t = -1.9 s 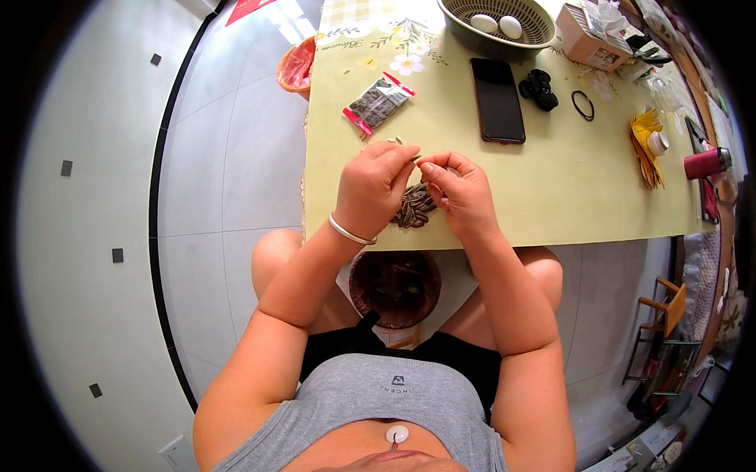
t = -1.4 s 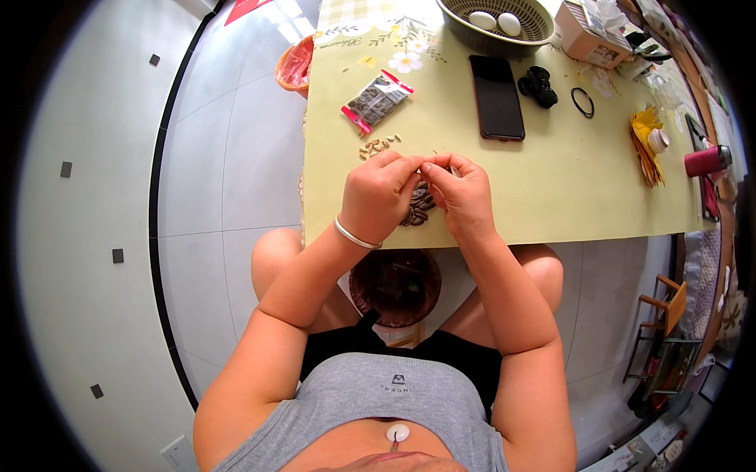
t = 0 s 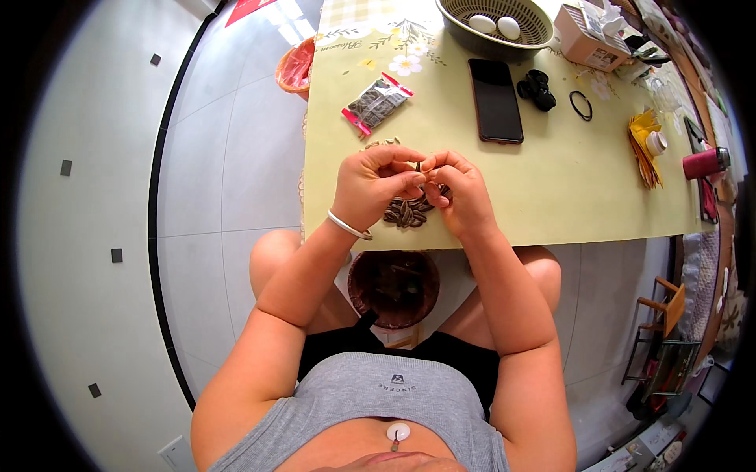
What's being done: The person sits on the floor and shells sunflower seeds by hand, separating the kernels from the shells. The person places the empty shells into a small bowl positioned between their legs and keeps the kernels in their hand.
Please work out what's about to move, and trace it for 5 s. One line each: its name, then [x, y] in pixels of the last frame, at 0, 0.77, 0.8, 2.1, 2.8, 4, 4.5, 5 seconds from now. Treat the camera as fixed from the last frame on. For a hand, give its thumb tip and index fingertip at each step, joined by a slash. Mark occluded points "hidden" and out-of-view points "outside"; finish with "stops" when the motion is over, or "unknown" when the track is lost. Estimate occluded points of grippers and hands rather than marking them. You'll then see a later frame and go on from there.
handful of sunflower seed shells: [443, 189] [449, 174] [449, 174] [435, 191] [441, 180] [462, 177] [450, 186] [446, 177]
left hand: [418, 177]/[420, 156] [416, 179]/[420, 163] [416, 179]/[420, 162] [399, 155]/[399, 154] [407, 176]/[403, 167] [377, 160]/[375, 156] [390, 177]/[392, 172] [407, 175]/[413, 167]
right hand: [428, 165]/[430, 169] [424, 170]/[428, 175] [424, 170]/[428, 175] [419, 168]/[420, 167] [415, 177]/[416, 179] [466, 162]/[458, 160] [438, 156]/[429, 162] [418, 169]/[417, 172]

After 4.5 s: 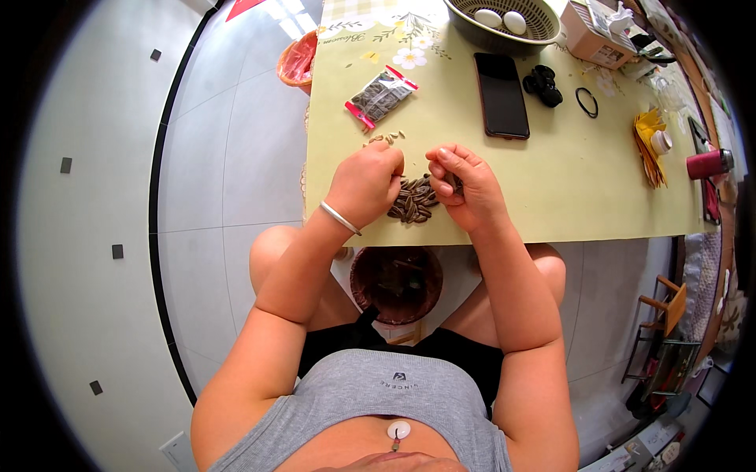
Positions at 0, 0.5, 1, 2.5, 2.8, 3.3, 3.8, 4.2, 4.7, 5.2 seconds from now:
handful of sunflower seed shells: [456, 182] [451, 173] hidden [439, 181] [434, 183] [428, 192] [432, 194] [455, 182] [440, 187] [450, 172]
striped sunflower seed: hidden hidden hidden hidden hidden hidden hidden hidden [386, 178] [422, 164]
left hand: [395, 172]/[397, 167] [413, 170]/[418, 162] [418, 177]/[421, 160] [410, 158]/[416, 148] [412, 164]/[421, 157] [415, 175]/[424, 168] [417, 178]/[420, 171] [371, 157]/[372, 150] [380, 176]/[384, 171] [414, 165]/[421, 156]
right hand: [444, 151]/[435, 157] [423, 164]/[422, 167] [427, 167]/[429, 170] [435, 151]/[420, 163] [452, 136]/[415, 165] [447, 137]/[408, 171] [444, 142]/[410, 170] [449, 147]/[440, 163] [428, 160]/[423, 166] [426, 163]/[426, 165]

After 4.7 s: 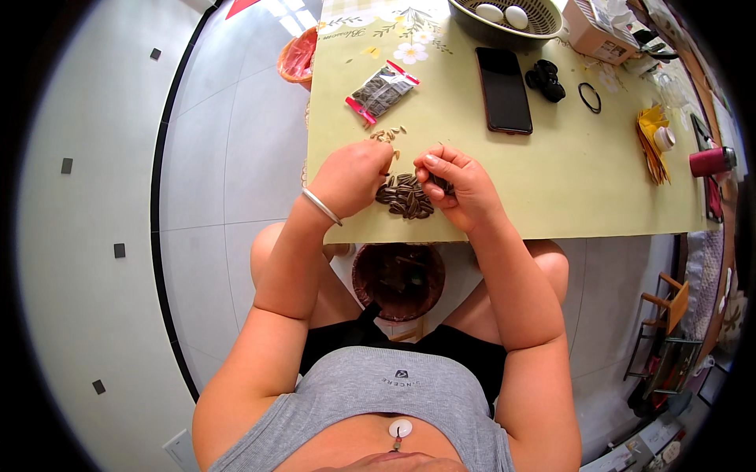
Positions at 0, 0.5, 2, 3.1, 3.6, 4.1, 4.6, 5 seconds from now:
handful of sunflower seed shells: [441, 183] [451, 168] [441, 185] [449, 168] [437, 184] [436, 177] hidden hidden
striped sunflower seed: [386, 175] [423, 160] [416, 156] [421, 159] [418, 160] hidden hidden hidden
left hand: [380, 172]/[384, 168] [415, 161]/[422, 152] [413, 163]/[412, 155] [417, 160]/[416, 154] [412, 153]/[412, 147] [386, 138]/[382, 133] [367, 146]/[360, 141] [411, 123]/[411, 124]
right hand: [428, 156]/[424, 162] [426, 159]/[426, 161] [425, 155]/[427, 160] [427, 158]/[426, 163] [426, 157]/[426, 159] [419, 188]/[418, 189] [390, 308]/[392, 300] [385, 281]/[386, 276]

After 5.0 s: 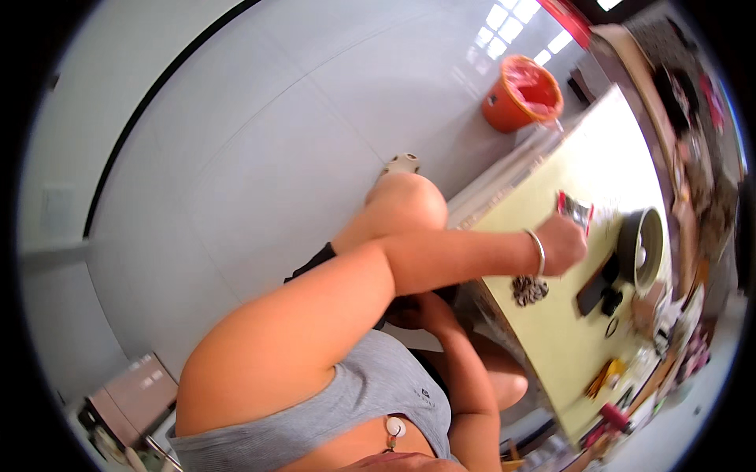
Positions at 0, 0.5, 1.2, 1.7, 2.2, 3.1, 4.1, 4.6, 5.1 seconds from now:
left hand: [563, 257]/[561, 255] [569, 291]/[566, 289] [562, 296]/[561, 296] [523, 254]/[524, 254] [521, 276]/[521, 277] [546, 275]/[557, 275] [548, 279]/[559, 275] [550, 274]/[558, 268] [551, 252]/[553, 252]
right hand: [407, 292]/[405, 286] [422, 304]/[428, 295] [420, 330]/[431, 308] [514, 319]/[513, 310] [549, 291]/[546, 286] [552, 278]/[549, 276] [554, 281]/[552, 280] stops

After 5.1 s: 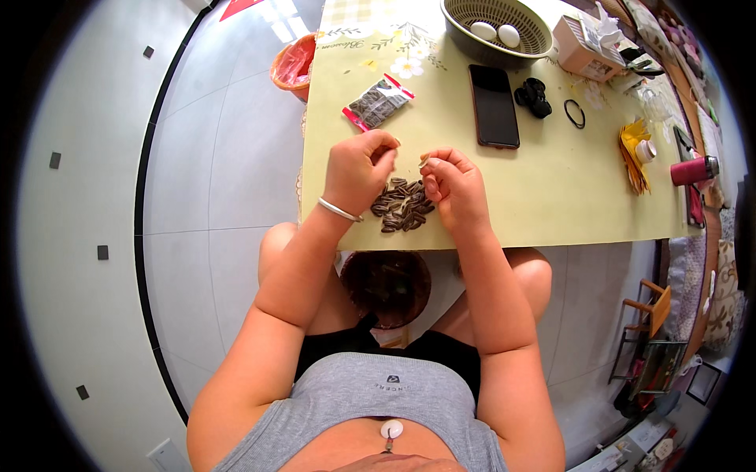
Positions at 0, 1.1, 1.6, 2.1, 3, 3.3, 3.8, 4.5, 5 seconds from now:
striped sunflower seed: hidden hidden [407, 168] [422, 173] [419, 179] [415, 178] [417, 175] hidden hidden
left hand: [392, 150]/[395, 148] [389, 182]/[395, 173] [402, 171]/[401, 168] [415, 177]/[420, 167] [415, 181]/[417, 171] [411, 183]/[414, 171] [404, 174]/[405, 166] [375, 153]/[374, 146] [405, 189]/[409, 181]
right hand: [433, 160]/[427, 157] [382, 307]/[381, 294] [420, 179]/[418, 179] [426, 172]/[422, 173] [419, 176]/[418, 180] [422, 177]/[421, 181] [425, 175]/[420, 172] [433, 189]/[418, 182] [386, 306]/[379, 297]

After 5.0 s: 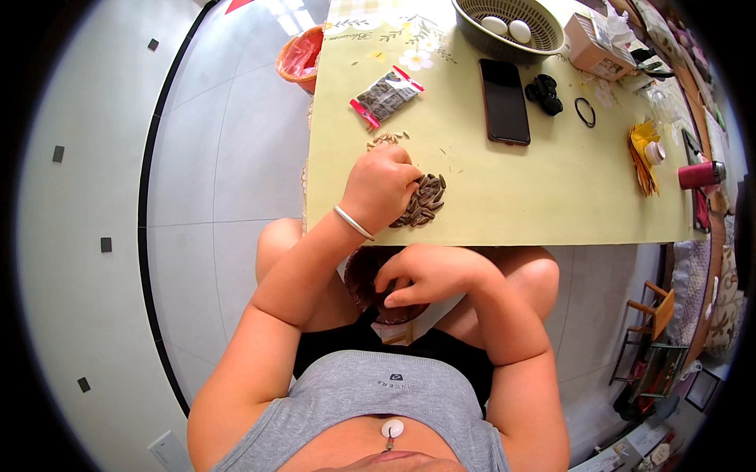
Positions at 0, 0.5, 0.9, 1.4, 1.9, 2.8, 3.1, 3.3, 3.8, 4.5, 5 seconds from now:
striped sunflower seed: hidden hidden hidden hidden hidden hidden hidden hidden hidden [373, 189] [393, 184]
left hand: [413, 184]/[417, 175] [420, 177]/[422, 173] [420, 171]/[430, 158] [419, 176]/[428, 162] [415, 179]/[424, 162] [420, 170]/[425, 162] [417, 164]/[419, 163] [391, 146]/[394, 143] [374, 213]/[385, 209] [369, 193]/[367, 184] [388, 199]/[385, 191]
right hand: [391, 303]/[385, 293] [448, 167]/[446, 171] [432, 168]/[430, 170] [426, 170]/[425, 173] [424, 170]/[422, 174] [431, 167]/[428, 171] [434, 165]/[430, 167] [446, 163]/[443, 164] [418, 244]/[406, 247] [407, 203]/[402, 206] [406, 186]/[402, 187]

